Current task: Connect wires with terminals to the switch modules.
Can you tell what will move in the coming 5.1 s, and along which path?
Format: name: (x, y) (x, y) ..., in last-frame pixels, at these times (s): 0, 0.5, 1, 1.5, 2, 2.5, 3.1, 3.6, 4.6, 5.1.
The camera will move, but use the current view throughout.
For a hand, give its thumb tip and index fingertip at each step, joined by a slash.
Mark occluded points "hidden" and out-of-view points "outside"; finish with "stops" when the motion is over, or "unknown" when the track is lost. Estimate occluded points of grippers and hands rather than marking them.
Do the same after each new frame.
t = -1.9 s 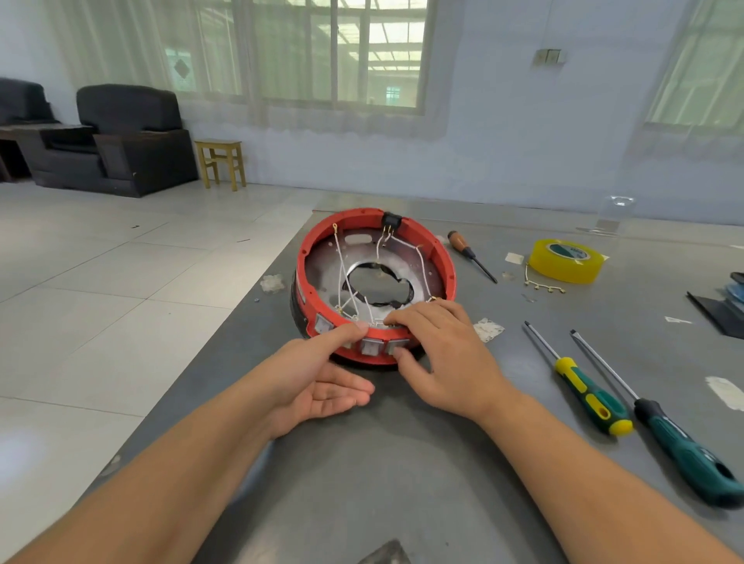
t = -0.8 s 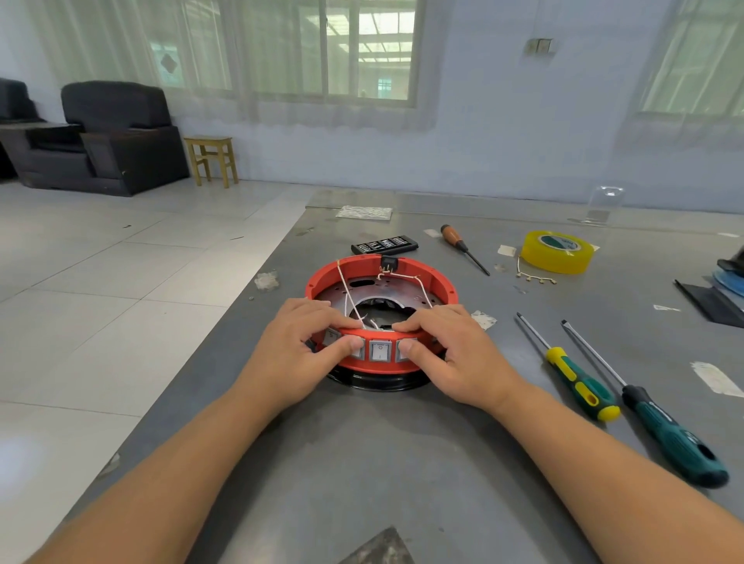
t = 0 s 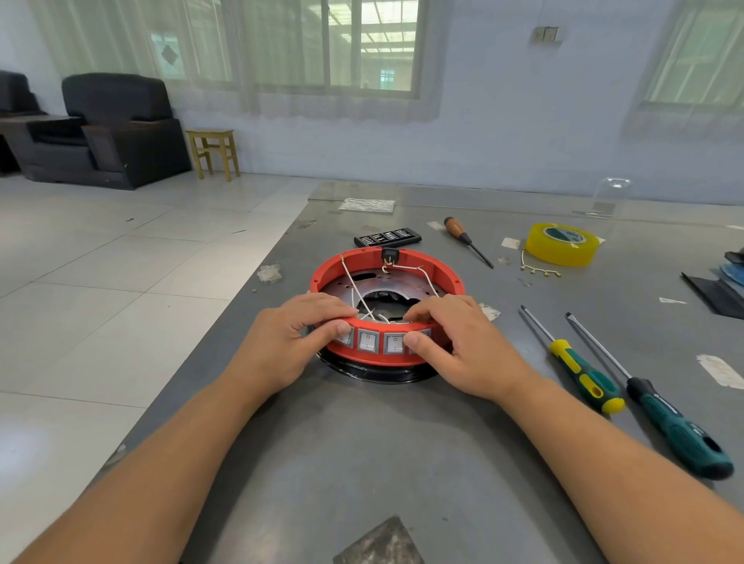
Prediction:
round red and black appliance housing: (385, 314) (386, 313) (391, 298) (396, 291) (397, 293) (395, 312) (387, 275) (389, 261) (388, 249) (387, 249)
white wire with brass terminals: (534, 269) (534, 269) (534, 269) (526, 260) (521, 260) (472, 257) (462, 245) (461, 218) (390, 255) (381, 261)
left hand: (342, 327)/(355, 309) (352, 317)/(356, 312) (404, 317)/(409, 310) (410, 316)/(412, 303) (410, 315)/(413, 303) (357, 304)/(353, 284) (347, 285)/(318, 255) (346, 318)/(329, 286) (349, 321)/(332, 287) (350, 328)/(340, 300)
right hand: (408, 333)/(408, 318) (425, 325)/(421, 321) (478, 262)/(476, 263) (529, 270)/(532, 268) (519, 278)/(524, 279) (445, 275)/(447, 278) (443, 267)/(443, 276) (443, 248)/(442, 249) (372, 292)/(374, 302) (371, 298)/(375, 313)

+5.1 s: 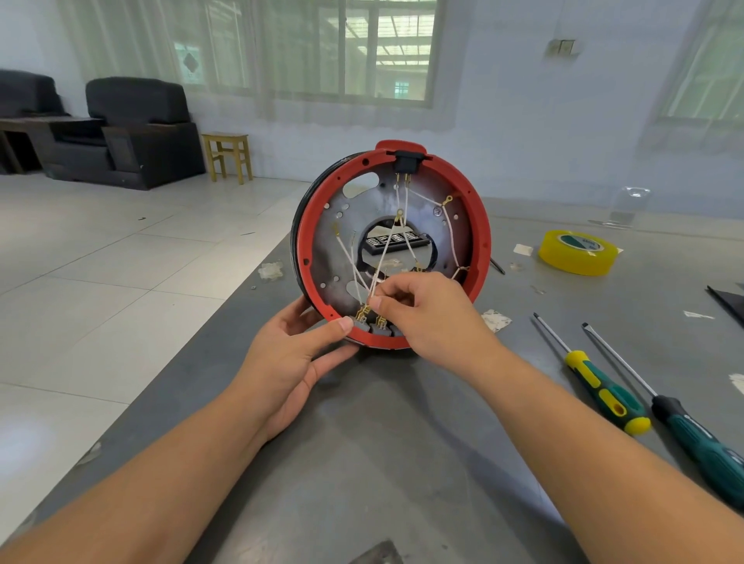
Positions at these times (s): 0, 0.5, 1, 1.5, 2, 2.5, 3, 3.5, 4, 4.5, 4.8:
white wire with brass terminals: (384, 256) (376, 261) (375, 263) (371, 265) (365, 263) (368, 263) (364, 262) (366, 262) (364, 262) hidden hidden
left hand: (349, 328)/(340, 298) (351, 332)/(343, 301) (351, 332)/(344, 301) (351, 333)/(345, 304) (345, 324)/(340, 297) (350, 317)/(337, 285) (372, 341)/(325, 273) (372, 346)/(325, 274) (368, 347)/(324, 278) (366, 340)/(323, 279) (361, 328)/(346, 296)
right hand: (372, 296)/(376, 313) (371, 302)/(373, 318) (371, 305)/(373, 317) (369, 310)/(368, 318) (381, 305)/(375, 300) (374, 311)/(376, 320) (369, 309)/(372, 321) (375, 303)/(375, 312) (373, 306)/(370, 312) (371, 312)/(371, 319) (388, 308)/(388, 313)

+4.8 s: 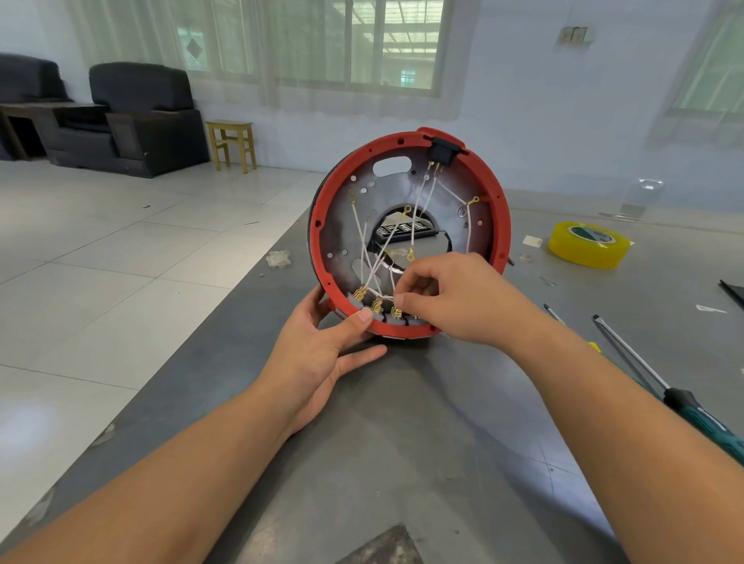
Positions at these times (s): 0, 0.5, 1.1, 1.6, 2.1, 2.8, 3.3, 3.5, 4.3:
left hand: (371, 315)/(356, 284) (370, 312)/(352, 285) (363, 298)/(352, 288) (364, 298)/(351, 287) (363, 300)/(352, 290) (373, 300)/(355, 283) (366, 306)/(352, 285) stops
right hand: (399, 296)/(399, 301) (385, 307)/(389, 315) (387, 299)/(385, 304) (384, 292)/(386, 302) (383, 298)/(382, 307) (378, 295)/(380, 305) (403, 289)/(393, 295) (396, 301)/(394, 311) (396, 297)/(393, 311)

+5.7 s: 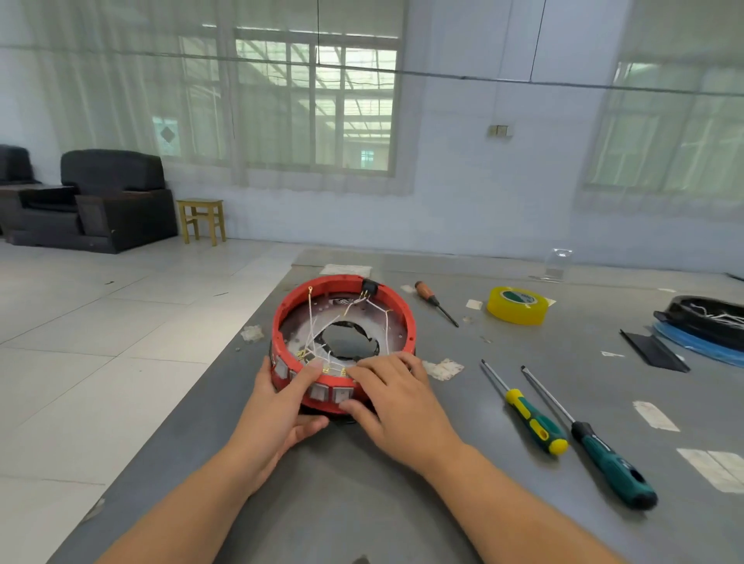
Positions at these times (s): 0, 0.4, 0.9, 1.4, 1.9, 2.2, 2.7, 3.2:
round red and black appliance housing: (344, 344) (360, 385) (352, 390) (355, 393) (352, 392) (353, 391) (362, 404) (331, 390)
yellow and green screwdriver: (528, 414) (528, 414) (528, 414) (528, 414) (528, 414) (526, 406) (450, 394) (441, 396)
large teal and black screwdriver: (595, 445) (595, 445) (595, 445) (595, 445) (595, 445) (548, 393) (464, 387) (482, 401)
left hand: (322, 360)/(306, 353) (318, 374)/(300, 369) (335, 358)/(336, 365) (341, 347)/(342, 340) (339, 349)/(346, 357) (308, 330)/(324, 335) (329, 375)/(330, 380) (341, 431)/(323, 391)
right hand: (344, 400)/(351, 376) (339, 421)/(352, 398) (412, 362)/(395, 333) (389, 373)/(367, 361) (412, 360)/(402, 339) (509, 406)/(553, 403) (456, 418)/(473, 411) (482, 414)/(471, 395)

